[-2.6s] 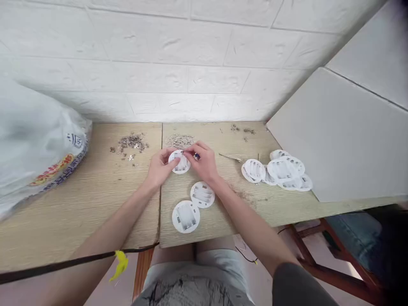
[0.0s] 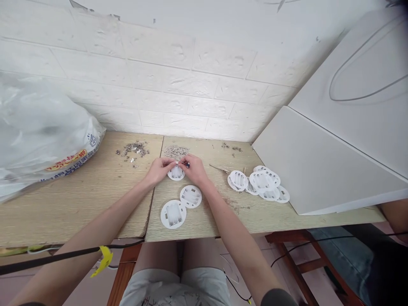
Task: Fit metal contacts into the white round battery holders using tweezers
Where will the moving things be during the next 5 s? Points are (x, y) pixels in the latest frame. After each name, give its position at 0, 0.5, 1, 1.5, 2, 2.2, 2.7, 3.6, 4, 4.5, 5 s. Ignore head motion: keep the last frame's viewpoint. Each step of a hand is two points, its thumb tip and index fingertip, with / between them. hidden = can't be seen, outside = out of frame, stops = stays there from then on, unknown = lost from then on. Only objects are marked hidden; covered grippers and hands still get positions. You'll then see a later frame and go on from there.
white round battery holder: (176, 171) (176, 171) (174, 172) (180, 162) (170, 158) (171, 159) (171, 161) stops
metal tweezers: (183, 163) (184, 162) (183, 162) (191, 156) (183, 160) (183, 161) (183, 163) (185, 160) (183, 162) stops
left hand: (180, 163)/(179, 163) (180, 163)/(179, 164) (178, 165)/(177, 164) (178, 159)/(183, 156) (167, 149)/(173, 155) (169, 150)/(173, 156) (173, 153)/(175, 157) (170, 149)/(174, 156) (171, 151)/(175, 156) (172, 152)/(175, 156) (175, 153)/(176, 158)
right hand: (179, 164)/(181, 165) (178, 163)/(180, 164) (176, 165)/(178, 162) (182, 157)/(186, 156) (182, 160)/(182, 166) stops

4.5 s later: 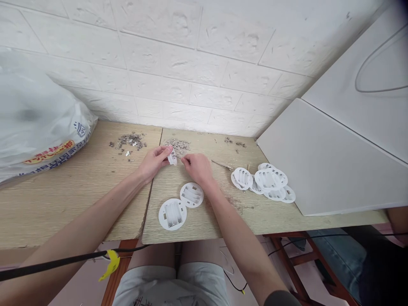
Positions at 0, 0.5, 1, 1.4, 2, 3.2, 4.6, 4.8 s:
left hand: (172, 146)/(174, 151) (175, 148)/(176, 152) (172, 145)/(175, 151) (173, 146)/(176, 154) (171, 144)/(174, 152) (174, 146)/(176, 153) (175, 155)/(176, 156) (175, 156)/(176, 157)
right hand: (184, 159)/(184, 165) (183, 159)/(183, 164) (184, 157)/(185, 163) (182, 157)/(183, 163) (182, 156)/(183, 163) (182, 160)/(182, 166) (180, 156)/(176, 154) (181, 156)/(177, 156)

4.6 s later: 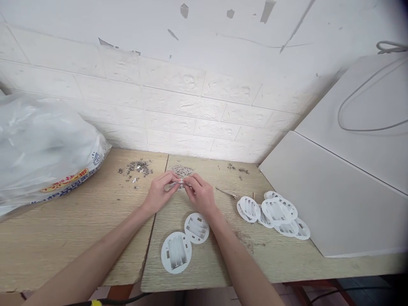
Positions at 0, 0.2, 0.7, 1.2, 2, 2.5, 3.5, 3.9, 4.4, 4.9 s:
white round battery holder: (180, 183) (181, 184) (180, 200) (179, 202) (179, 203) (178, 203) (177, 196) (177, 195) (182, 187) (252, 203)
metal tweezers: (189, 186) (189, 185) (184, 186) (182, 186) (184, 188) (181, 188) (182, 184) (181, 184) (189, 178) (268, 205)
left hand: (181, 184)/(182, 185) (181, 185)/(182, 186) (180, 191)/(180, 192) (178, 196)/(179, 197) (178, 196)/(179, 196) (178, 193)/(179, 194) (184, 186)/(176, 182) (184, 186)/(176, 181) (182, 179)/(178, 175) (192, 201)/(192, 204)
right hand: (186, 184)/(182, 182) (186, 184)/(183, 184) (184, 193)/(186, 193) (184, 196)/(187, 197) (185, 196)/(187, 196) (184, 195)/(185, 194) (183, 187)/(179, 186) (183, 187)/(180, 185) (187, 181)/(187, 178) (260, 200)/(262, 200)

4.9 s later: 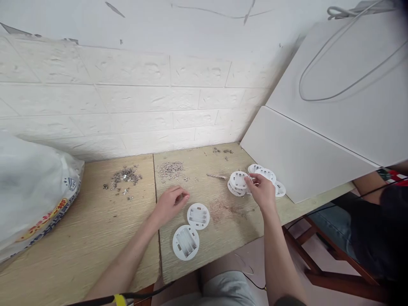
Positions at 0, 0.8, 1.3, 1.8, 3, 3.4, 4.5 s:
white round battery holder: (198, 216) (198, 216) (193, 209) (190, 203) (177, 184) stops
metal tweezers: (252, 178) (241, 178) (189, 175) (190, 175) (192, 176) (193, 175) (191, 179)
left hand: (188, 196)/(190, 198) (191, 200)/(190, 202) (188, 199)/(190, 200) (185, 195)/(183, 194) (176, 186)/(168, 173) (177, 186)/(169, 175) (177, 186)/(170, 176)
right hand: (246, 176)/(247, 176) (238, 179)/(236, 180) (186, 181)/(187, 176) (190, 176)/(186, 175) (192, 177)/(186, 175) (192, 176)/(185, 174) (186, 179)/(183, 180)

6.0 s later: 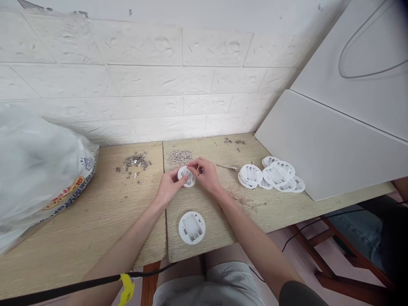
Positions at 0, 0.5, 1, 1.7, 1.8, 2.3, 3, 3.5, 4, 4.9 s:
white round battery holder: (186, 177) (190, 175) (188, 172) (188, 174) (187, 175) (177, 170) (175, 169) (176, 170) (176, 170) hidden
left hand: (191, 176)/(190, 168) (196, 182)/(189, 166) (189, 171)/(191, 164) (192, 173)/(190, 165) (191, 172)/(191, 166) (168, 160)/(180, 162) (167, 158)/(178, 163) (169, 159)/(179, 164) (170, 159)/(181, 165) unknown

